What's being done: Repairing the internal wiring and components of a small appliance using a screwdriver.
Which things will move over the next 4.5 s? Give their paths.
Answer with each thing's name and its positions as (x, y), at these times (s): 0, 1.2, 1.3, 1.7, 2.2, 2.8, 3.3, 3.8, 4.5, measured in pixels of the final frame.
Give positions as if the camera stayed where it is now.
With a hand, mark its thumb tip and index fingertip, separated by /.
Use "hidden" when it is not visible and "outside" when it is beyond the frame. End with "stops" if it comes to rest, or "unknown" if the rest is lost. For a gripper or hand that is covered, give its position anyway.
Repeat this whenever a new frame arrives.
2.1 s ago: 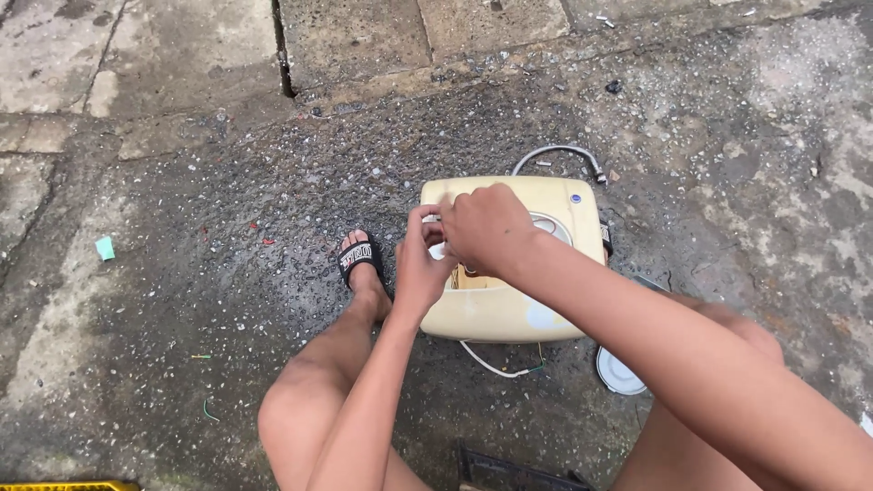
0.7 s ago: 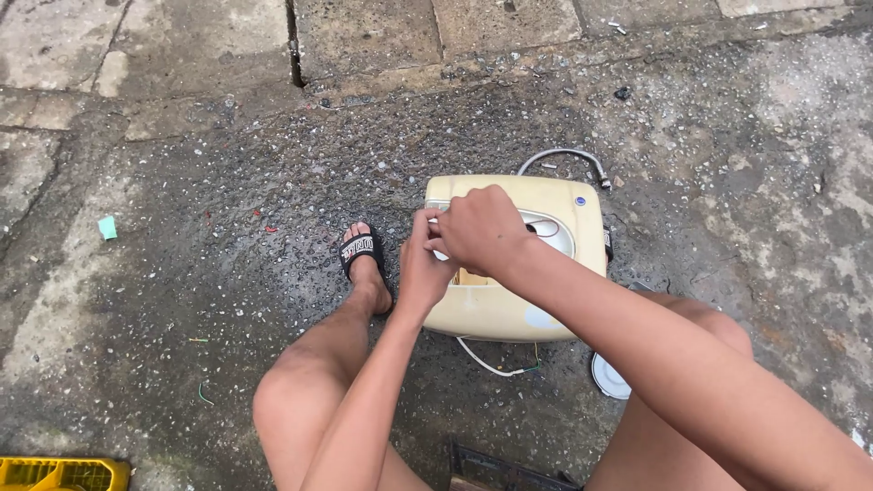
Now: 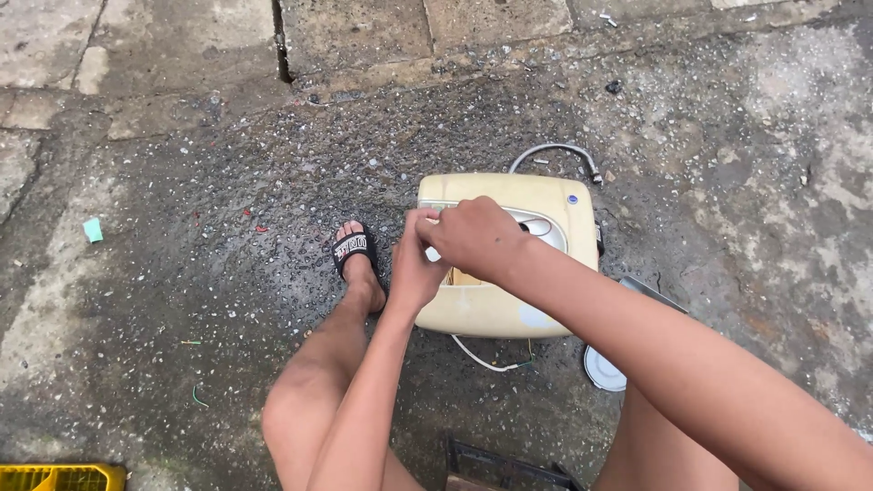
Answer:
left hand: (456, 254)/(439, 218) (450, 251)/(441, 214) (453, 250)/(440, 216) (461, 250)/(450, 221) (452, 249)/(452, 221) (446, 259)/(441, 229) (431, 274)/(429, 248) (427, 279)/(423, 256) (426, 280)/(417, 262)
right hand: (451, 243)/(446, 229) (459, 230)/(463, 219) (458, 231)/(460, 220) (457, 235)/(461, 226) (452, 242)/(464, 232) (451, 236)/(458, 231) (445, 226)/(458, 226) (455, 244)/(462, 215) (463, 244)/(459, 230)

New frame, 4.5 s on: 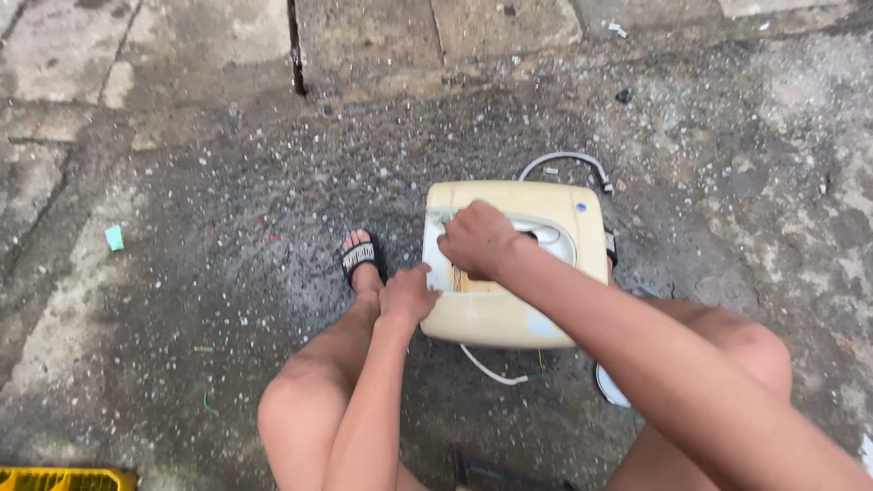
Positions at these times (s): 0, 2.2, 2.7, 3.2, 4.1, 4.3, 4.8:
orange and blue screwdriver: hidden (639, 326) (644, 321) (706, 351) (622, 211) (566, 204) (503, 197)
small black screw: hidden hidden hidden (669, 334) (562, 218) (522, 216) (474, 216)
right hand: (469, 258)/(465, 243) (620, 311)/(629, 322) (631, 313)/(631, 323) (670, 339)/(671, 343) (578, 229)/(571, 210) (538, 226)/(529, 210) (486, 222)/(483, 202)

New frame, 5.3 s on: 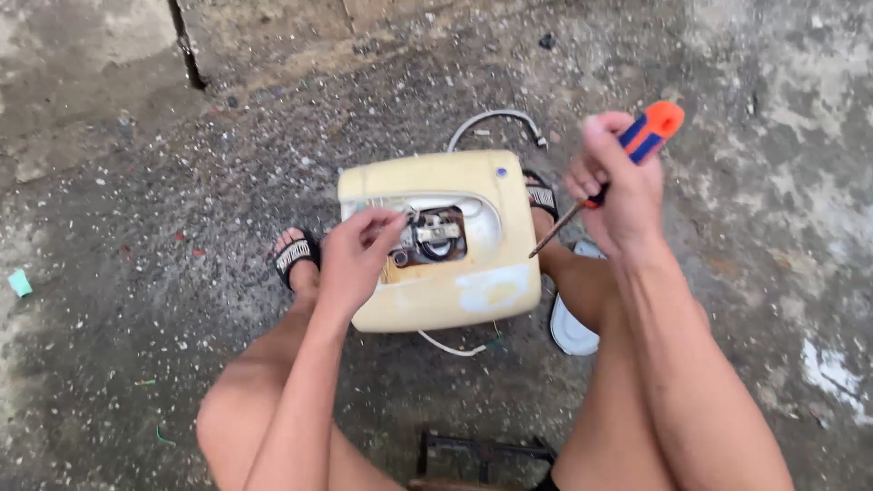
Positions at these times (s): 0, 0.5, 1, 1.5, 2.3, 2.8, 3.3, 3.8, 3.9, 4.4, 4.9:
cream water heater: (439, 241) (439, 241) (439, 241) (439, 241) (423, 248) (466, 232) (496, 241) (498, 253) (495, 255) (459, 249) (471, 247)
orange and blue screwdriver: (617, 166) (654, 191) (664, 290) (621, 312) (610, 333) (602, 350) (602, 350) hidden hidden hidden hidden
white power cable: (450, 349) (450, 349) (450, 349) (450, 349) (450, 349) (450, 349) (450, 349) (348, 280) (319, 257) (62, 60) outside
small black screw: (468, 186) (560, 176) (578, 253) (585, 283) hidden hidden hidden hidden hidden hidden hidden
left hand: (400, 227)/(401, 222) (563, 201)/(560, 163) (372, 284)/(349, 249) (349, 296)/(341, 271) (358, 264)/(341, 252) (402, 241)/(373, 243) (372, 283)/(365, 283) (323, 259)/(320, 262) (289, 235)/(275, 225) (74, 88)/(71, 79) outside
right hand: (593, 124)/(600, 129) (580, 177)/(582, 171) (633, 287)/(630, 285) (602, 305)/(603, 305) (696, 249)/(720, 234) (518, 196)/(558, 172) (540, 184)/(566, 160) (543, 195)/(568, 172) (541, 195)/(567, 172) (509, 202)/(541, 174) (513, 209)/(542, 176)

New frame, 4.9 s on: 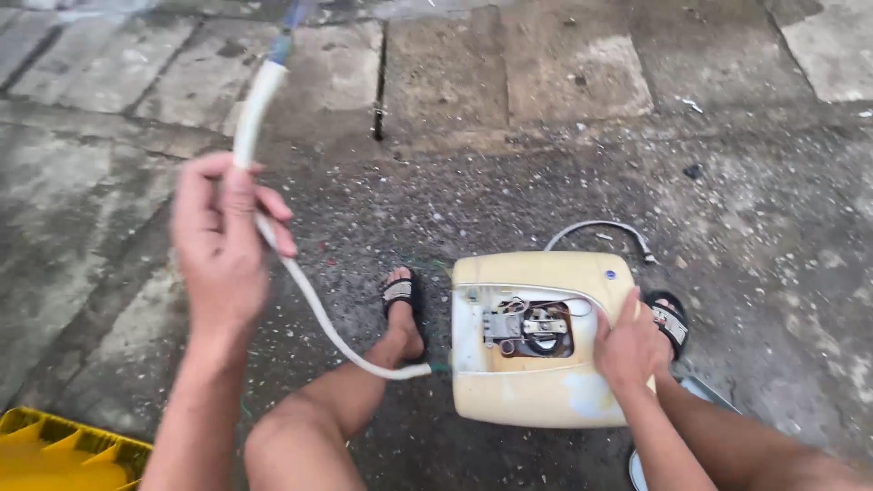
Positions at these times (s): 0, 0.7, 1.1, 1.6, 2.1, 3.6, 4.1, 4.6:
white power cable: (284, 259) (462, 431) (462, 421) (455, 396) (457, 403) (457, 397) (462, 394) (464, 386)
left hand: (240, 173)/(252, 168) (462, 423)/(470, 406) (467, 435)/(479, 426) (458, 406)/(466, 400) (458, 390)/(468, 387) (467, 303)/(459, 317) (468, 306)/(462, 315) (444, 426)/(444, 428)
right hand: (599, 315)/(637, 291) (512, 354)/(504, 334) (472, 335)/(462, 331) (459, 325)/(454, 325) (466, 317)/(461, 314) (461, 422)/(467, 433) (463, 428)/(471, 439) (461, 408)/(479, 417)

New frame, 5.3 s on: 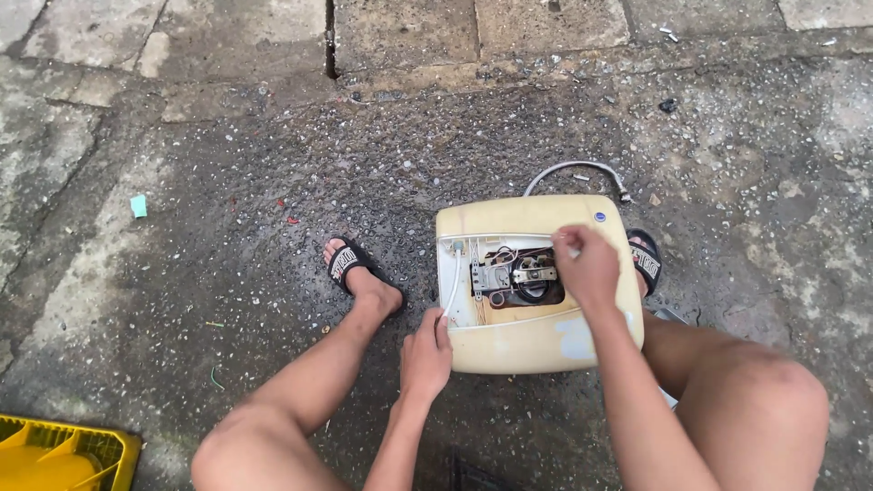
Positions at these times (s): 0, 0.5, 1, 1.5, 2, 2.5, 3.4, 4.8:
cream water heater: (539, 284) (534, 276) (526, 262) (520, 255) (521, 260) (522, 266) stops
white power cable: (449, 303) (453, 271) (426, 300) (459, 306) (438, 275) (441, 284) (445, 313) (440, 285)
left hand: (441, 321)/(446, 318) (452, 272)/(452, 273) (448, 260)/(444, 275) (436, 246)/(452, 256) (441, 252)/(448, 274) (436, 275)/(454, 286) (452, 289)/(454, 291) (458, 234)/(457, 245)
right hand: (556, 241)/(561, 237) (502, 221)/(521, 196) (508, 235)/(522, 185) (505, 237)/(517, 186) (506, 237)/(518, 187) (508, 230)/(518, 188) (518, 264)/(532, 206) (518, 225)/(530, 190)

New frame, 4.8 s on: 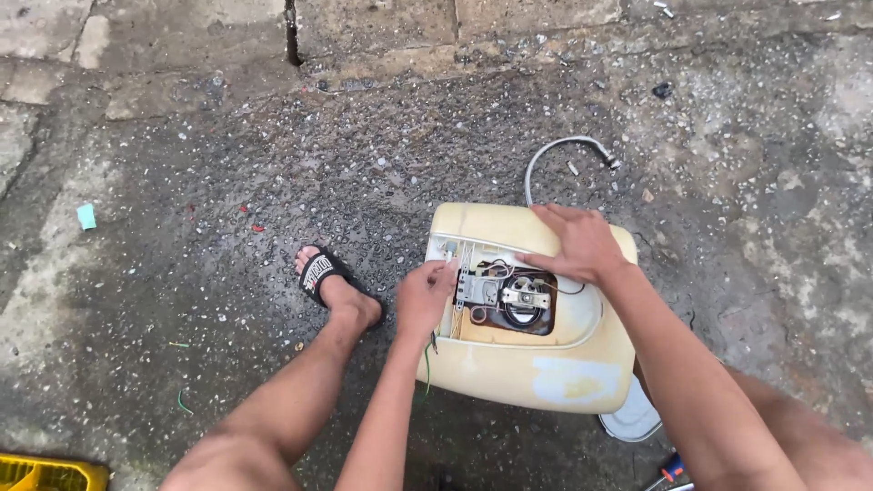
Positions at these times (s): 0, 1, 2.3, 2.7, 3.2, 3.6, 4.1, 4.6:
white power cable: (434, 321) (431, 279) hidden hidden hidden hidden (417, 272) (416, 279)
left hand: (453, 265)/(451, 272) (446, 271)/(438, 271) (445, 275)/(442, 272) (445, 280)/(445, 278) (441, 274)/(441, 269) (448, 266)/(433, 265) stops
right hand: (519, 254)/(531, 209) (519, 267)/(523, 214) (522, 264)/(524, 214) (510, 257)/(509, 211) (509, 255)/(510, 207) (514, 256)/(520, 209) stops

